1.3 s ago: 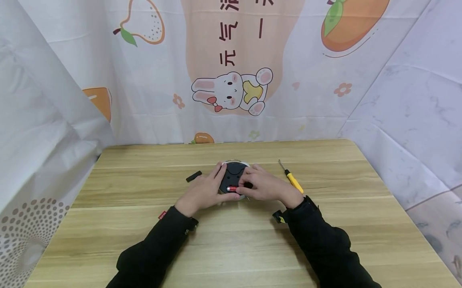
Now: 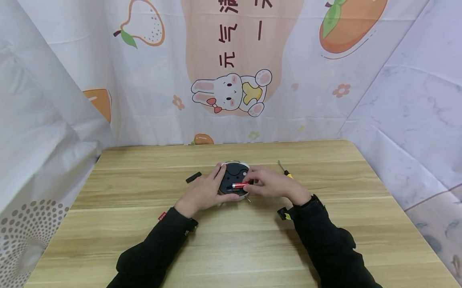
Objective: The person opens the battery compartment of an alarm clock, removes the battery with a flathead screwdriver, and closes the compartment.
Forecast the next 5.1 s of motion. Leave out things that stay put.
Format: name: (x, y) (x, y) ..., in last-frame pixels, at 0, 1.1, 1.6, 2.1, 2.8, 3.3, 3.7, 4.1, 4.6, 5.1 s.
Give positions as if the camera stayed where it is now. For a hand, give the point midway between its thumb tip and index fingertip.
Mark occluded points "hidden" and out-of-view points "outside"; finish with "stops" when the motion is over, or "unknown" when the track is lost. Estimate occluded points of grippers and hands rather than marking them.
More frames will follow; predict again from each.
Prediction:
red battery: (240, 186) (259, 172) (264, 172) (264, 176) (262, 177) stops
right hand: (248, 189) (265, 177) (271, 177) (271, 180) (269, 180) (269, 179) (269, 181) (269, 181) (266, 173) (254, 168)

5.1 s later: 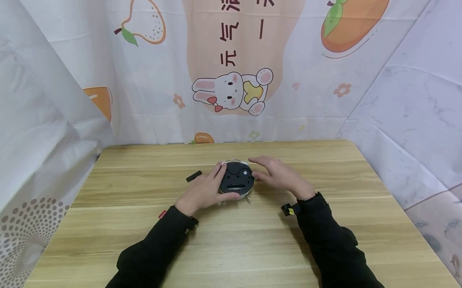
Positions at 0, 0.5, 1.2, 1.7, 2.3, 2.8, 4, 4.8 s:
black battery cover: (193, 176) (193, 176) (193, 176) (193, 176) (195, 176) (196, 176) (200, 177) (224, 177)
left hand: (236, 180) (236, 180) (235, 180) (235, 180) (220, 181) (204, 179) (205, 180) (226, 178)
right hand: (254, 168) (250, 174) (247, 179) stops

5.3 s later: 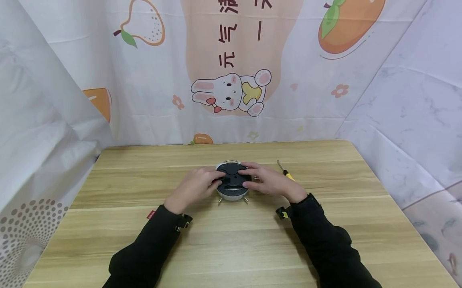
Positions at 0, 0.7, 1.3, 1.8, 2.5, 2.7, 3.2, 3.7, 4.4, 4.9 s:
black battery cover: (226, 178) (233, 181) (233, 183) (234, 188) (234, 190) stops
left hand: (227, 180) (234, 182) (234, 183) (231, 187) (230, 188) (230, 189) (233, 188) (232, 188) stops

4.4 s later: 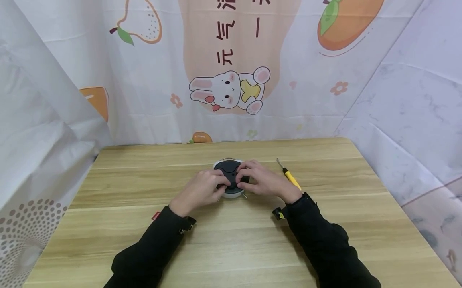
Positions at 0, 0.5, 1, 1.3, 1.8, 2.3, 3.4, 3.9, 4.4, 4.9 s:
left hand: (231, 188) (228, 188) (228, 191) (229, 192) (228, 193) (229, 192) (228, 193) (232, 191) (230, 183) (224, 181)
right hand: (243, 186) (242, 187) (243, 194) (243, 194) (243, 195) (244, 195) (243, 194) (241, 184) (244, 177) (246, 177)

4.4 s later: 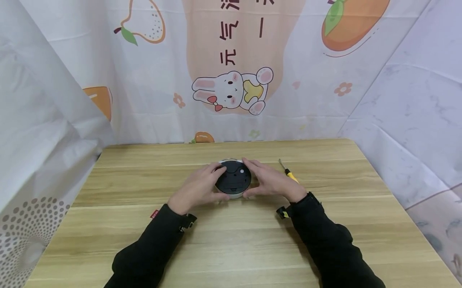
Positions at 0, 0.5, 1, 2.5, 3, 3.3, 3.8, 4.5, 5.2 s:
left hand: (232, 184) (226, 181) (224, 180) (223, 179) (224, 179) (225, 179) (224, 179) (226, 182) (232, 181)

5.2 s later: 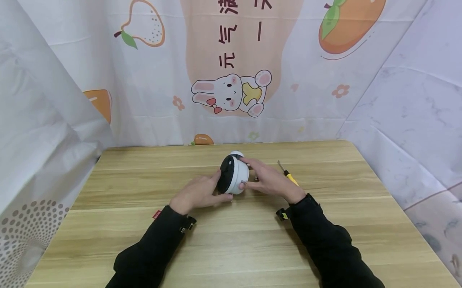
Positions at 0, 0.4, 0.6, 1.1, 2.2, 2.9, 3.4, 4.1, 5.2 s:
white alarm clock with black back: (233, 174) (234, 174) (234, 175) (233, 175) (224, 171) (225, 172) (226, 173) (229, 175) (229, 180)
left hand: (231, 183) (235, 178) (235, 178) (234, 180) (226, 168) (225, 169) (224, 171) (224, 175) (228, 179)
right hand: (243, 172) (242, 173) (241, 174) (241, 175) (241, 182) stops

